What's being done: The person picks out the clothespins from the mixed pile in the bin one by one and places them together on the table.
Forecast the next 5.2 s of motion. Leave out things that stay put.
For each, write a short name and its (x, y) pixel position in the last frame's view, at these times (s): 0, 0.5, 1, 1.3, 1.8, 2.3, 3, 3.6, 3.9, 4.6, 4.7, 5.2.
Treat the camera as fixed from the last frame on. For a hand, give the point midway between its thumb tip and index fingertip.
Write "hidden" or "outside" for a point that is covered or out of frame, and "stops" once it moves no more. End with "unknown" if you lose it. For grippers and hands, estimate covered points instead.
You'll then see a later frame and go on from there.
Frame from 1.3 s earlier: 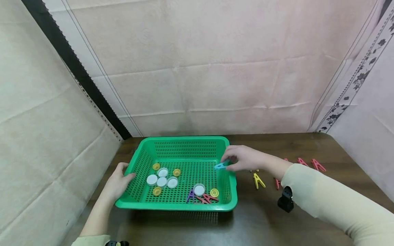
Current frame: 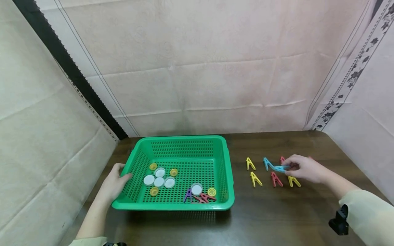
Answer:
blue clothespin: (280, 169) (299, 174) (307, 178) stops
right hand: (282, 170) (298, 176) (306, 180) (308, 181) (307, 180) (299, 165) (247, 155) (213, 153) (195, 157) (183, 173) (181, 176) (177, 186)

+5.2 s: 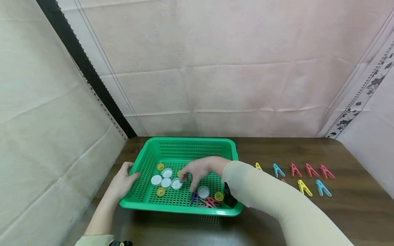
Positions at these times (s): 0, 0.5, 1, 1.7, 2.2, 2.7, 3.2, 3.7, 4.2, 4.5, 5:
purple clothespin: (195, 199) (195, 199) (195, 199) (195, 199) (195, 199) (194, 202) (186, 204) (180, 204) (175, 201) (175, 197) (188, 186)
right hand: (184, 188) (185, 199) (184, 206) (185, 203) (182, 199) (183, 202) (184, 208) (177, 208) (172, 206) (173, 200) (185, 187)

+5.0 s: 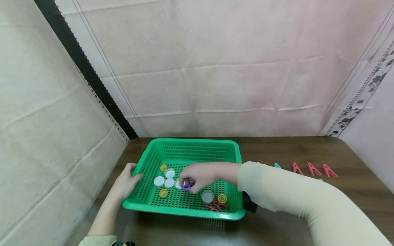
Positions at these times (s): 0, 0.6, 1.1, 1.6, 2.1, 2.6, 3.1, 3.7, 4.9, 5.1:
purple clothespin: (188, 186) (225, 172) (249, 168) (272, 169) (303, 173) (335, 180) (343, 185) (341, 187) hidden hidden
right hand: (186, 188) (221, 174) (244, 169) (268, 170) (300, 173) (329, 180) (337, 186) (336, 188) (302, 159) (284, 157)

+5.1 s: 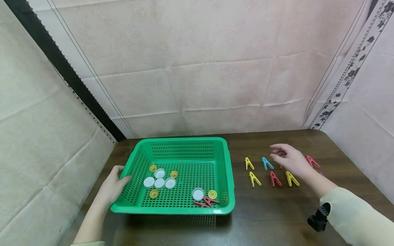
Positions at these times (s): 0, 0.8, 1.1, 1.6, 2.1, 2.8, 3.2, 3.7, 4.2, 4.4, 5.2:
red clothespin: (210, 201) (210, 201) (210, 201) (210, 201) (210, 201) (195, 201) (191, 201) (190, 202) (189, 200) (190, 196) (216, 174)
right hand: (270, 151) (219, 163) (211, 170) (199, 187) (197, 203) (188, 207) (187, 207) (185, 208) (185, 206) (186, 202) (210, 178)

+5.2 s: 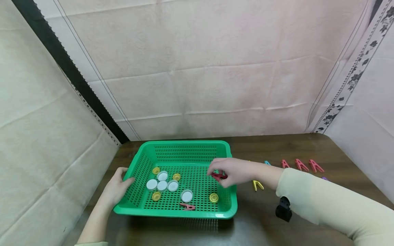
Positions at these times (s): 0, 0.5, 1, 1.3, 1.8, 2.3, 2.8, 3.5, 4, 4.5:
red clothespin: (219, 176) (247, 176) (263, 188) (265, 198) (264, 202) (264, 204) (266, 207) stops
right hand: (213, 180) (239, 178) (257, 186) (258, 196) (257, 201) (257, 198) (243, 174) (201, 179) (189, 195) (184, 209)

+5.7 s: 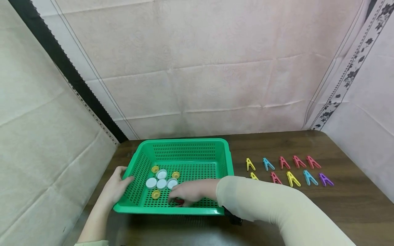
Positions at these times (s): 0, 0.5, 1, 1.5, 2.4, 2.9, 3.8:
red clothespin: (179, 202) (184, 193) (206, 181) (222, 179) (269, 185) (284, 199) (283, 201)
right hand: (174, 207) (178, 194) (199, 182) (215, 179) (263, 184) (279, 197) (277, 198)

